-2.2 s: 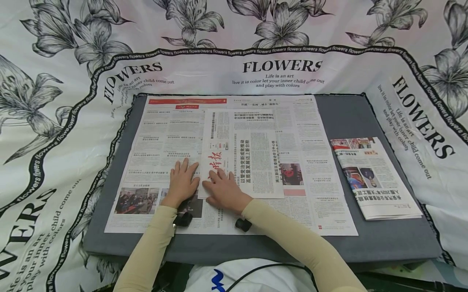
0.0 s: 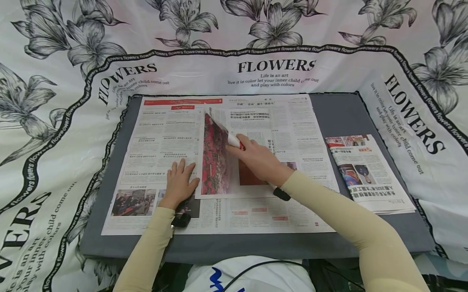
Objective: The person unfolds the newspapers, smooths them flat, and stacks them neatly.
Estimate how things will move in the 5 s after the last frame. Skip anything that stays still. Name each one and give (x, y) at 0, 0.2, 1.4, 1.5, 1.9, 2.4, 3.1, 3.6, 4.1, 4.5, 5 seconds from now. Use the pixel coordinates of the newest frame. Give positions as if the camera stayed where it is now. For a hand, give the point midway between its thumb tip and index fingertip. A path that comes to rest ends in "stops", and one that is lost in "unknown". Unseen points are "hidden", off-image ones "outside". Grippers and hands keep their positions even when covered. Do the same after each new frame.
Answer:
newspaper with colorful flower photo page: (238, 152) (239, 151) (276, 149) stops
right hand: (240, 152) (251, 147) (349, 150) (353, 153) (358, 171) (359, 174) (363, 168) (347, 173) (305, 179) (289, 181) (291, 180)

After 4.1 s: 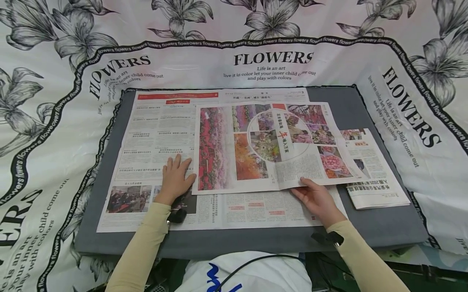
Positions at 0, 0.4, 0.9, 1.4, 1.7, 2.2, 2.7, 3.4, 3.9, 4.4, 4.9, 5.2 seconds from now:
newspaper with colorful flower photo page: (273, 146) (273, 147) (272, 145) (260, 154) (253, 159) (248, 165) (247, 161) (244, 155) stops
right hand: (302, 173) (286, 176) (288, 175) (295, 178) (299, 177) (300, 171) (299, 162) (295, 139) (293, 132) (300, 147) (297, 161) (297, 167)

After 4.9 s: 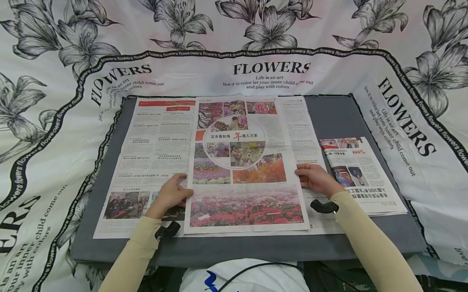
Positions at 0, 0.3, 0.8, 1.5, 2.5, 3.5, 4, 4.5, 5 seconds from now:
left hand: (194, 182) (196, 175) (213, 167) (193, 163) (205, 175) stops
right hand: (295, 168) (295, 173) (295, 175) (303, 158) (232, 179) (199, 196) (200, 196) (201, 194) (207, 190)

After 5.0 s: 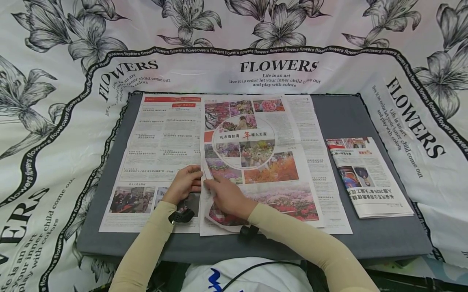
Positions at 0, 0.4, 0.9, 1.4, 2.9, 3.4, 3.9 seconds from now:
newspaper with colorful flower photo page: (256, 160) (256, 160) (258, 161) (257, 162) (259, 157) (246, 157) (233, 157)
left hand: (208, 170) (207, 171) (208, 171) (208, 171) (157, 164) (143, 165) (131, 167)
right hand: (213, 187) (220, 181) (231, 173) (257, 151) unknown

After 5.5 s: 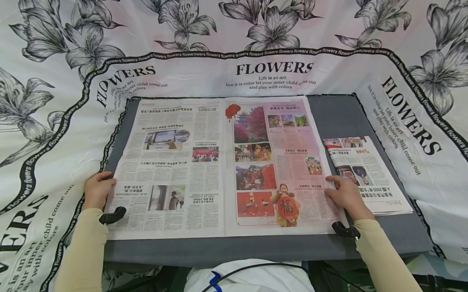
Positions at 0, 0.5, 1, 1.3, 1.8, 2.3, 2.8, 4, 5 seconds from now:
left hand: (118, 176) (120, 175) (121, 175) (121, 175) (120, 174) (152, 153) (221, 155) (204, 156) (169, 153)
right hand: (329, 184) (332, 184) (332, 184) (332, 184) (334, 181) (325, 157) (254, 152) (263, 157) (301, 152)

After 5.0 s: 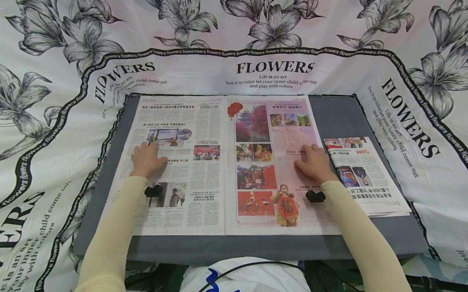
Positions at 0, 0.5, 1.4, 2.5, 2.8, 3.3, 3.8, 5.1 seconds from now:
left hand: (168, 150) (227, 153) (172, 151) (159, 152) (159, 153) unknown
right hand: (301, 152) (240, 154) (288, 152) (302, 152) (321, 152) (383, 174) (390, 180) (396, 191)

